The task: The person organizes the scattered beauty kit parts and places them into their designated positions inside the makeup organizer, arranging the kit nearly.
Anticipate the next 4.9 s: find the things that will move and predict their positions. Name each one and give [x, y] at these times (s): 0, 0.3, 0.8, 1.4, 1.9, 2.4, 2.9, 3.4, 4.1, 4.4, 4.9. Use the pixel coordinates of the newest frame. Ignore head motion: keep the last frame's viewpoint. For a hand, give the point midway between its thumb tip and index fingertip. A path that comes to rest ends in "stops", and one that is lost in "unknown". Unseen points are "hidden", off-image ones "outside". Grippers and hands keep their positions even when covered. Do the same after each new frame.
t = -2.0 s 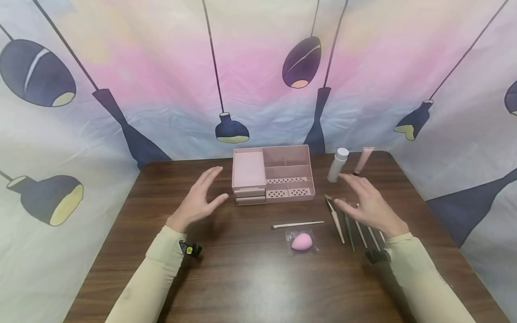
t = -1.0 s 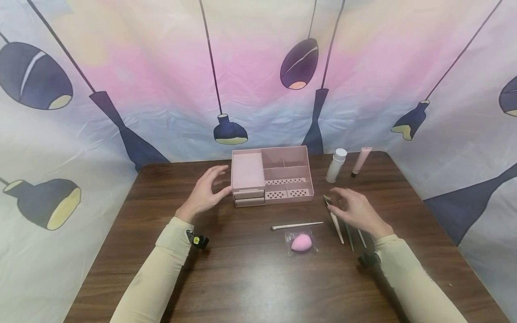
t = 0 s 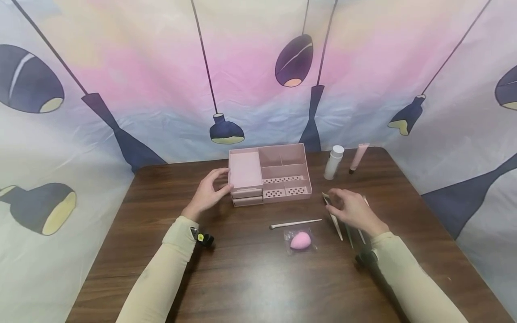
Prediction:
cream-handled makeup brush: [333, 216] [333, 216] [333, 216] [333, 216] [333, 216] [334, 214] [334, 209] [330, 202] [313, 189] [301, 184] [282, 176]
right hand: [322, 201] [322, 203] [321, 203] [322, 202] [323, 203] [325, 201] [325, 197] [321, 190] [304, 175] [291, 172] [271, 163]

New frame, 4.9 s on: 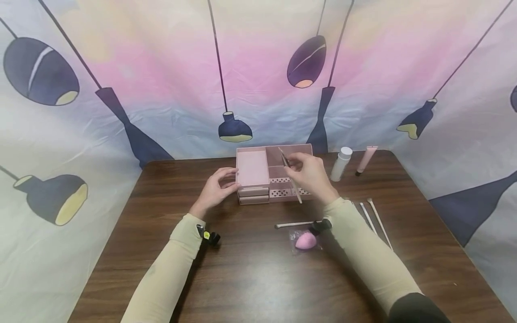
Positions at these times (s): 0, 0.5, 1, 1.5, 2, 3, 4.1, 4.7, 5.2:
cream-handled makeup brush: [291, 176] [275, 169] [264, 165] [251, 165] [246, 166] stops
right hand: [280, 163] [263, 156] [252, 151] [241, 153] [237, 153] [235, 153] [257, 151] [283, 155] [305, 163]

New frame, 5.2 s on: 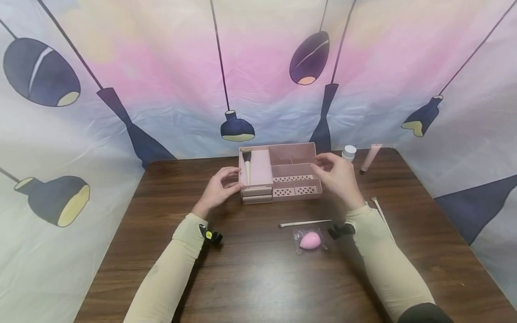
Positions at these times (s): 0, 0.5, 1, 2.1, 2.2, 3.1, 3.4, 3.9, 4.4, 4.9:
green-handled makeup brush: [355, 222] [355, 222] [355, 222] [355, 222] [355, 222] [355, 222] [355, 222] [354, 219] [349, 211] [336, 197]
right hand: [308, 162] [320, 168] [334, 174] [349, 194] [349, 196] [345, 206] [347, 208] [346, 204] [340, 193] [326, 180]

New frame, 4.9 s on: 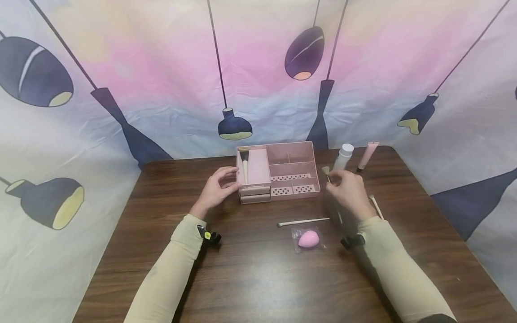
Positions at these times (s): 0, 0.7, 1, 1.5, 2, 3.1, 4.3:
green-handled makeup brush: [334, 196] [315, 179] [307, 174] [292, 170] [279, 167] [255, 163] [251, 168]
right hand: [324, 179] [304, 163] [297, 158] [282, 153] [267, 147] [244, 146] [246, 148]

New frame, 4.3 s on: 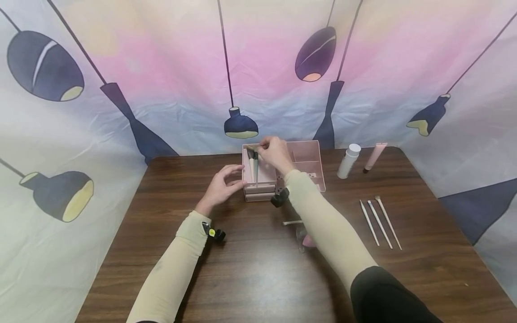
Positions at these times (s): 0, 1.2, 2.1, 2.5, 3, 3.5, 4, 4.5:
right hand: [252, 146] [271, 144] [306, 147] [326, 152] [344, 157] [359, 164] [369, 171] [377, 181]

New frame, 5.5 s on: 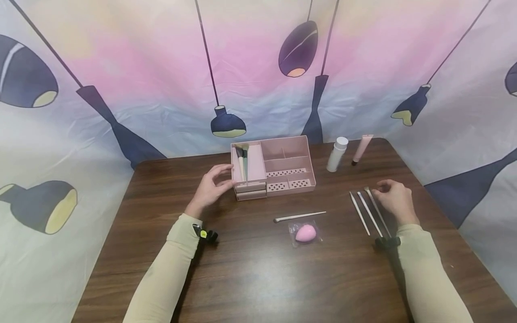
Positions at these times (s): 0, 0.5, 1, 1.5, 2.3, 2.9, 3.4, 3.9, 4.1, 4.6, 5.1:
long pale pink makeup brush: [379, 214] [379, 213] [380, 212] [381, 212] [374, 203] [364, 198] [354, 192] [337, 183] [330, 181] [318, 174] [303, 168]
right hand: [370, 188] [368, 196] [367, 198] [369, 198] [365, 187] [353, 178] [342, 173] [325, 166] [319, 164] [307, 157] [292, 152]

